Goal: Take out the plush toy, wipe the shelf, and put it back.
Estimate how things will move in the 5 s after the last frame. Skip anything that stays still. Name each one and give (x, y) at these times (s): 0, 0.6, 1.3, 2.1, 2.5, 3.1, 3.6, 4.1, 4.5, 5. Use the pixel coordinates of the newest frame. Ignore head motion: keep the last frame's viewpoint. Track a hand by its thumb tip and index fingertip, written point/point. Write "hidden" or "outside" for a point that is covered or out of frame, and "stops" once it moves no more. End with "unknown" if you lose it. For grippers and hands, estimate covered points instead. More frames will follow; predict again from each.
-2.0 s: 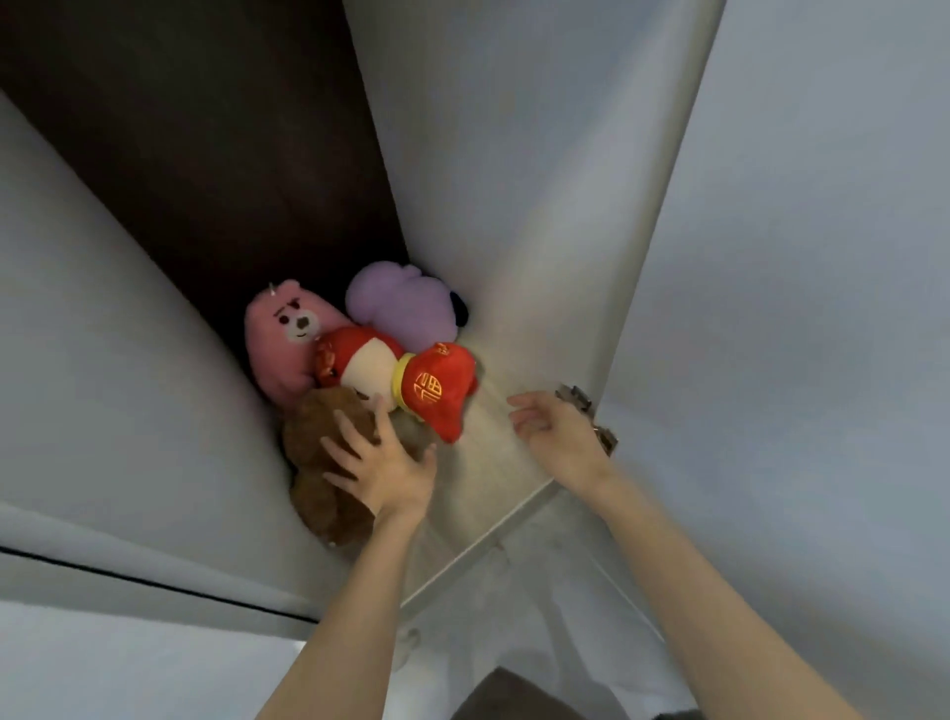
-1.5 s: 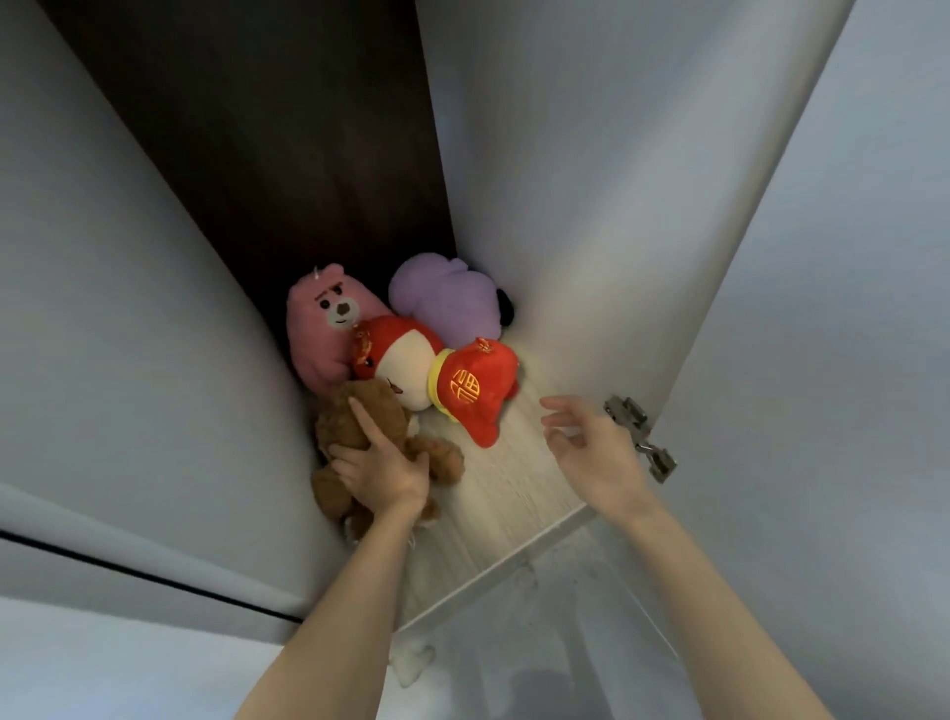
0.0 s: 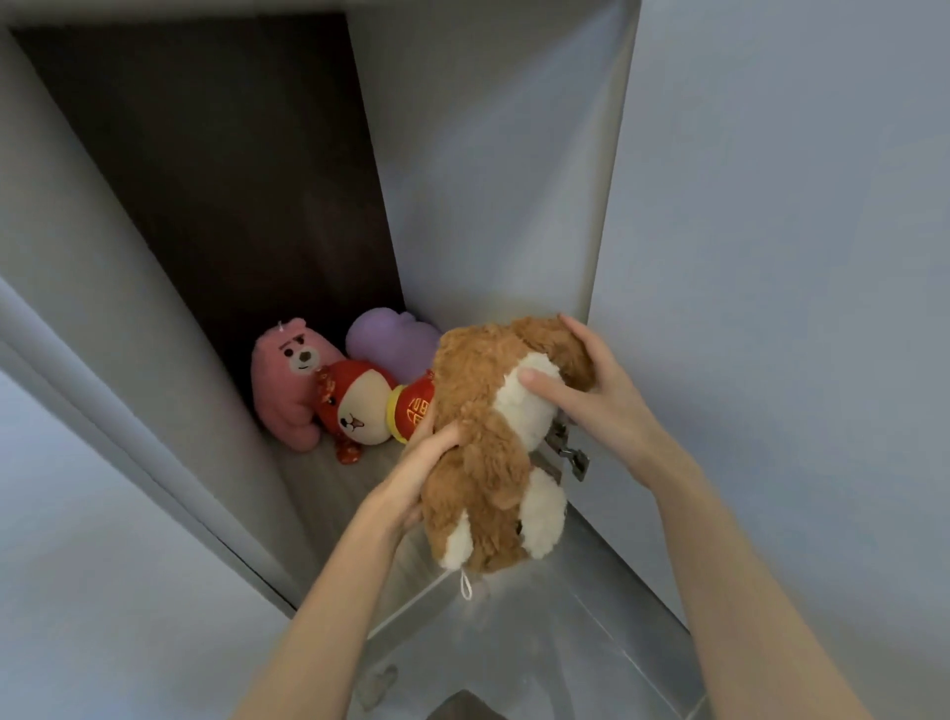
brown and white plush dog: (497, 438) (556, 467) (540, 451) hidden hidden hidden hidden hidden hidden hidden
red plush with yellow collar: (383, 407) (383, 407) (388, 406) (486, 400) hidden hidden hidden hidden hidden hidden
left hand: (481, 432)/(465, 377) (448, 415)/(440, 380) (467, 409)/(434, 374) (804, 325)/(633, 245) unknown
right hand: (523, 373)/(555, 312) (532, 430)/(555, 356) (520, 445)/(532, 369) outside unknown

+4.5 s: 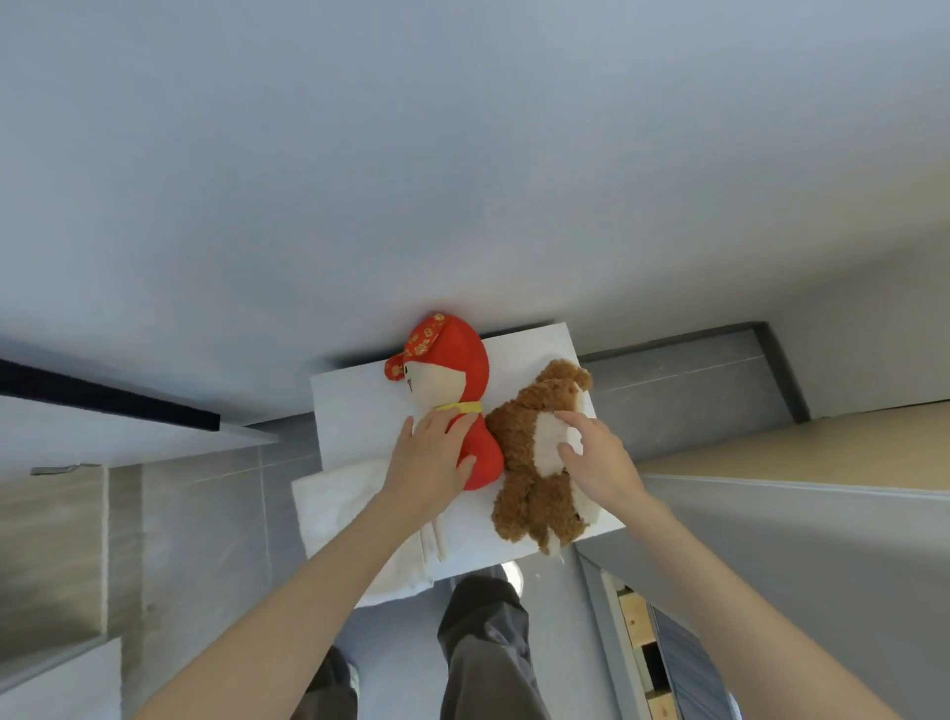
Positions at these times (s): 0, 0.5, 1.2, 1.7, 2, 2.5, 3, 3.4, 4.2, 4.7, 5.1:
brown and white plush dog: (540, 460) (528, 476) stops
red plush with yellow collar: (453, 398) (455, 373) stops
pink plush bear: outside outside outside outside outside outside outside outside outside (14, 529) (12, 527)
left hand: (477, 445)/(474, 401) (60, 589)/(72, 537) outside outside outside outside outside outside outside outside outside
right hand: (562, 440)/(553, 409) (205, 513)/(166, 505) outside outside outside outside outside outside outside outside outside

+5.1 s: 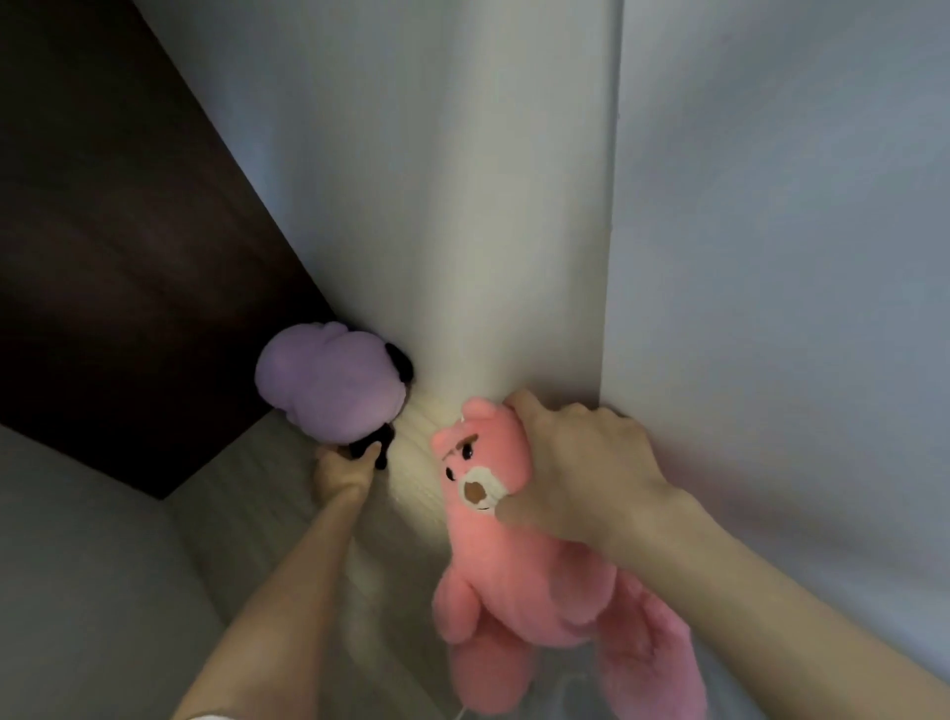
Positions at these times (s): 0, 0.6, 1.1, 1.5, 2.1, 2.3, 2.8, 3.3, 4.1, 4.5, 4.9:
pink plush bear: (534, 549) (501, 542) hidden hidden hidden hidden hidden hidden hidden hidden hidden
purple plush with black horns: (334, 383) (339, 388) (399, 566) hidden hidden hidden hidden hidden hidden hidden hidden
left hand: (381, 447)/(347, 449) (313, 408)/(309, 410) (185, 499)/(258, 495) unknown
right hand: (482, 479)/(506, 396) (475, 471)/(508, 377) unknown

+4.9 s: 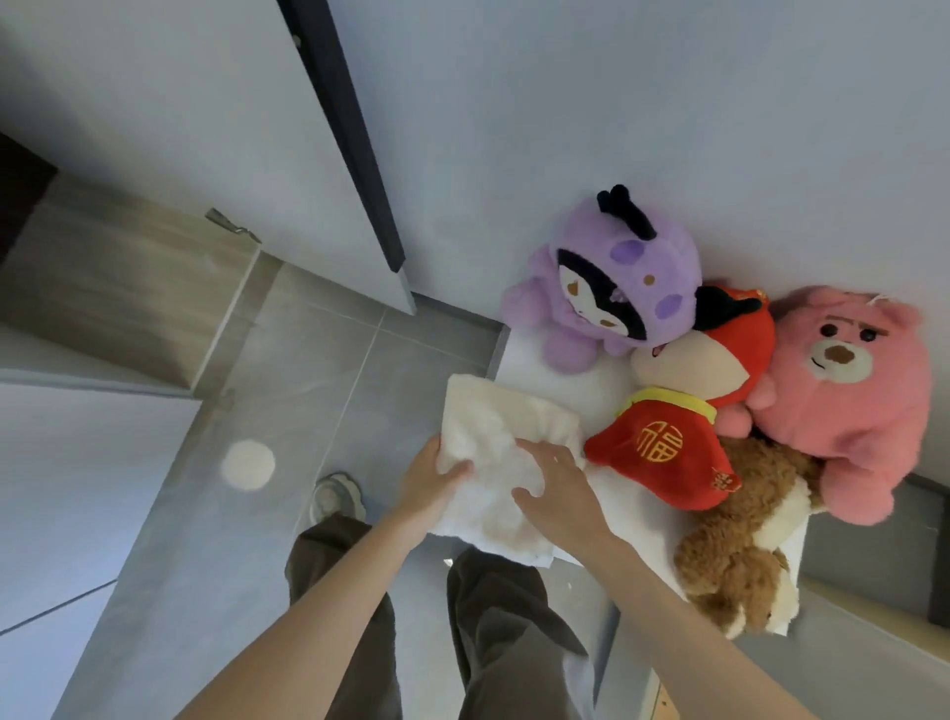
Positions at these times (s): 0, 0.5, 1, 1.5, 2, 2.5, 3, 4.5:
white towel: (502, 468) (276, 395) (57, 294) (115, 258) (117, 219) (112, 228) (137, 243) (86, 218)
left hand: (472, 459)/(458, 441) (264, 393)/(263, 368) (47, 311)/(65, 273) (79, 240)/(86, 243) (85, 221)/(80, 211) (67, 230)/(57, 222) (141, 254)/(113, 239) (124, 207)/(109, 203)
right hand: (512, 481)/(515, 436) (295, 411)/(309, 353) (37, 233)/(78, 252) (118, 219)/(110, 222) (154, 212)/(187, 205) (126, 228)/(141, 209) (155, 242)/(135, 215) (192, 239)/(167, 222)

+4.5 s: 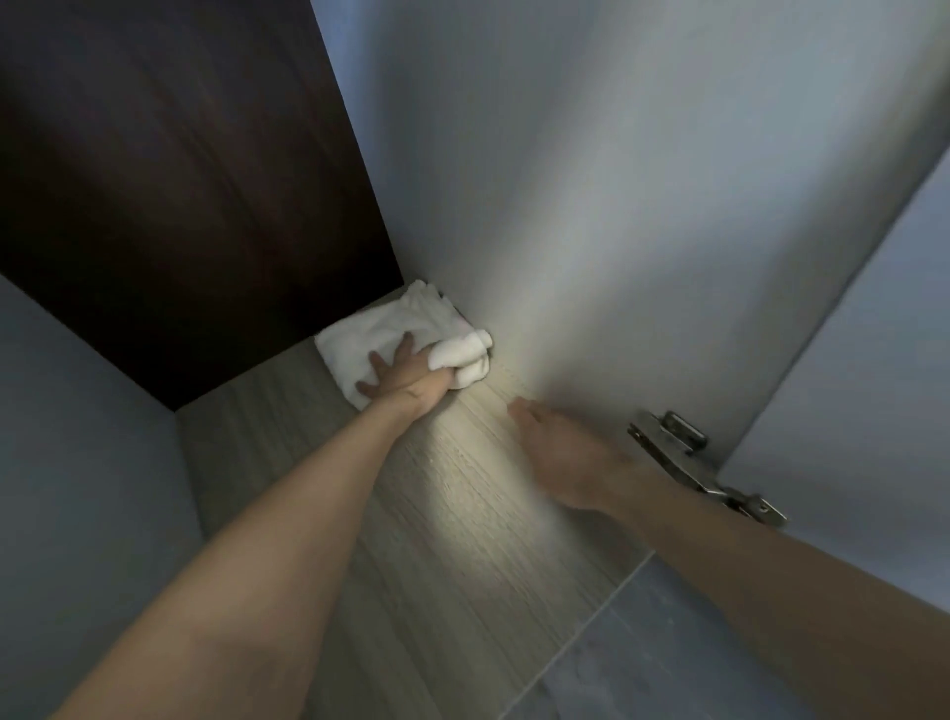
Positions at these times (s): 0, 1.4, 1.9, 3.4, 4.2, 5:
white towel: (401, 344) (590, 640) (580, 551) (262, 384) (450, 530) (562, 646)
left hand: (461, 349)/(441, 337) outside/(555, 614) (538, 522)/(591, 448) (340, 356)/(300, 376) (512, 549)/(477, 472) (567, 689)/(559, 585)
right hand: (543, 444)/(513, 395) outside/(572, 594) (642, 537)/(603, 468) (520, 438)/(492, 412) (609, 449)/(560, 409) (629, 524)/(574, 506)

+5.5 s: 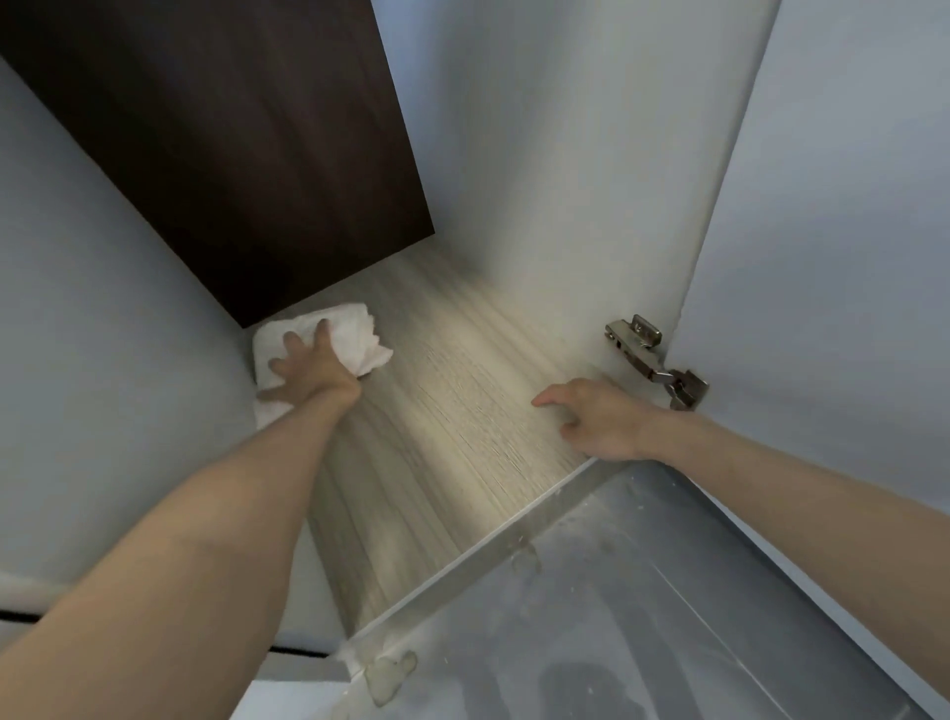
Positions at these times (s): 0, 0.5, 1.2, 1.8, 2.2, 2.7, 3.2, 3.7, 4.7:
white towel: (315, 356) (351, 414) (508, 464) (557, 456) (579, 472) (688, 530) hidden hidden hidden
left hand: (355, 373)/(320, 320) (397, 440)/(382, 387) (566, 478)/(532, 422) (444, 458)/(462, 402) (527, 473)/(525, 418) (585, 530)/(588, 455) unknown
right hand: (565, 422)/(529, 394) (592, 414)/(551, 387) (636, 381)/(593, 354) (499, 494)/(498, 405) (583, 499)/(538, 429) (687, 528)/(609, 449) unknown

